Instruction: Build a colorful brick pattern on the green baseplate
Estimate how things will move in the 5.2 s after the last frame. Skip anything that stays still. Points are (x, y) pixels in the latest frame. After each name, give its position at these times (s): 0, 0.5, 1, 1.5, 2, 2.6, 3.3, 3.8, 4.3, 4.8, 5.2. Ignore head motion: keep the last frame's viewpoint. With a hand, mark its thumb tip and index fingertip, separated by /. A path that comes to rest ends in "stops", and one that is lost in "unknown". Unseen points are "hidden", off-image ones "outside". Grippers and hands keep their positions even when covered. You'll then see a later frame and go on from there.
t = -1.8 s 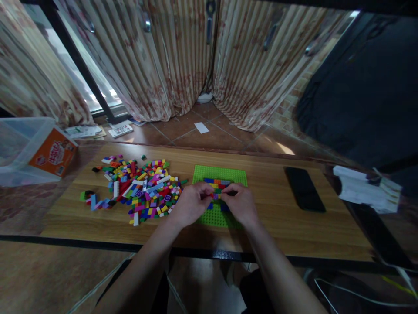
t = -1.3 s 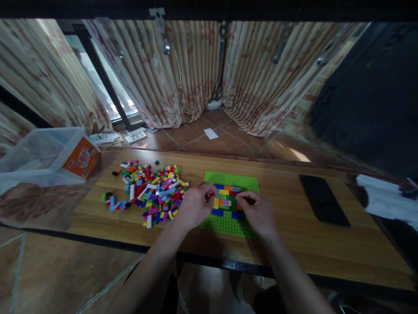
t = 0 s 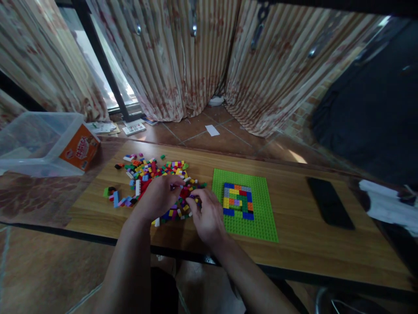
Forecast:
small lavender brick: (197, 201) (238, 190) (226, 201) (191, 199) (192, 196) (229, 197) (239, 205) stops
left hand: (180, 188)/(186, 188) (203, 188)/(207, 189) (165, 178)/(168, 176) (169, 200)/(176, 195) (177, 195)/(178, 197) (228, 200)/(226, 205) (237, 211)/(238, 222) (239, 212)/(233, 223) (240, 208)/(233, 224) (238, 204)/(234, 219) (236, 203)/(231, 197)
right hand: (190, 198)/(188, 197) (240, 190)/(236, 191) (226, 202)/(224, 199) (192, 201)/(187, 198) (193, 199)/(188, 194) (229, 202)/(223, 197) (240, 210)/(236, 205) (242, 208)/(237, 207) (242, 203)/(240, 207) (244, 203)/(245, 205) (246, 205)/(245, 205)

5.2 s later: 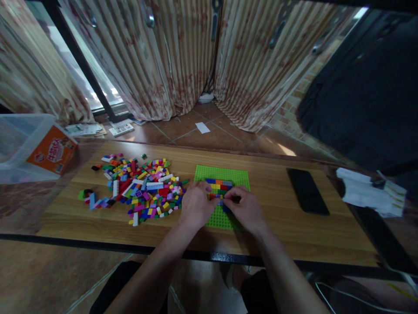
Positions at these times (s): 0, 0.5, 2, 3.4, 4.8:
light blue brick piece: (99, 203) (99, 203) hidden (99, 206) (164, 193)
left hand: (216, 198)/(211, 193) (215, 199)/(209, 191) (86, 156)/(93, 163) outside (164, 197)/(165, 202)
right hand: (225, 200)/(225, 200) (225, 200)/(224, 200) (178, 202)/(173, 201) (90, 212)/(85, 205) (166, 184)/(166, 187)

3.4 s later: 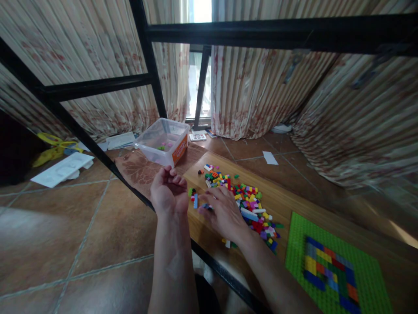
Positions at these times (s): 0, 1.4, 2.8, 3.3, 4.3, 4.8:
light blue brick piece: (206, 206) (284, 232) (271, 204) (255, 196) hidden hidden
left hand: (167, 170)/(169, 169) (283, 238)/(282, 244) (278, 212)/(273, 216) (261, 200)/(256, 208) (302, 227)/(289, 238) (253, 214)/(254, 214)
right hand: (201, 208)/(198, 200) (294, 228)/(278, 225) (282, 226)/(277, 220) (257, 228)/(249, 214) (303, 242)/(296, 235) (263, 232)/(260, 220)

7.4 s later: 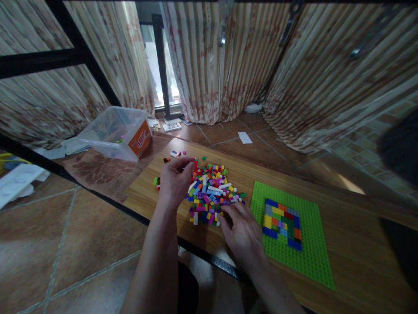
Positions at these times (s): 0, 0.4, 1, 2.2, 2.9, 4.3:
small purple brick: hidden hidden hidden (277, 202) (278, 222) (277, 229)
left hand: (196, 164)/(197, 162) (196, 165)/(197, 162) (198, 165)/(199, 164) (259, 217)/(255, 222) (264, 225)/(267, 232) (283, 245)/(289, 256)
right hand: (221, 215)/(219, 212) (227, 217)/(220, 213) (224, 217)/(219, 212) (282, 211)/(276, 202) (281, 226)/(281, 230) (282, 231)/(277, 232)

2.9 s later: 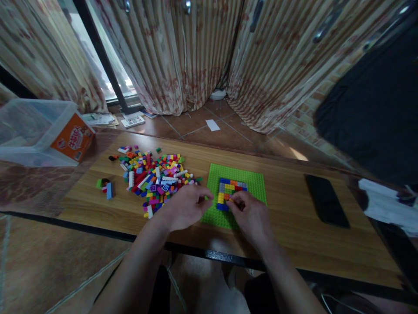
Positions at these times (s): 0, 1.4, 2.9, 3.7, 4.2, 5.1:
left hand: (210, 204)/(216, 209) (227, 217)/(234, 224) (227, 211)/(234, 211) (214, 190)/(217, 190) (202, 178)/(204, 177) (167, 162)/(168, 161)
right hand: (230, 200)/(231, 204) (231, 205)/(227, 207) (241, 197)/(237, 199) (234, 200)/(234, 202) (234, 200)/(234, 200) (194, 199)/(193, 197)

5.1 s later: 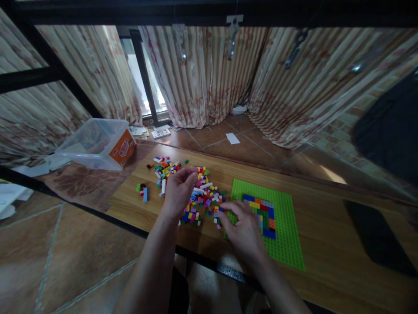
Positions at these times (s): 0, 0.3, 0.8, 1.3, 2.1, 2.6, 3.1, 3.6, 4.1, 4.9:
small violet brick: hidden hidden (205, 204) (249, 211) (252, 220) (255, 220) (251, 220) (252, 220) (254, 219) hidden
left hand: (200, 174)/(200, 173) (196, 173)/(197, 172) (194, 174)/(195, 172) (201, 176)/(202, 175) (212, 179)/(212, 175) (212, 179)/(213, 177) (213, 179)/(214, 177) (218, 182)/(219, 179) (241, 198)/(244, 195) (248, 213)/(249, 202)
right hand: (221, 212)/(220, 209) (206, 210)/(208, 201) (207, 207)/(204, 203) (249, 213)/(247, 210) (253, 221)/(249, 217) (256, 216)/(255, 219) (254, 217)/(254, 219) (253, 217)/(254, 222) (288, 206)/(283, 208) (270, 212)/(266, 203)

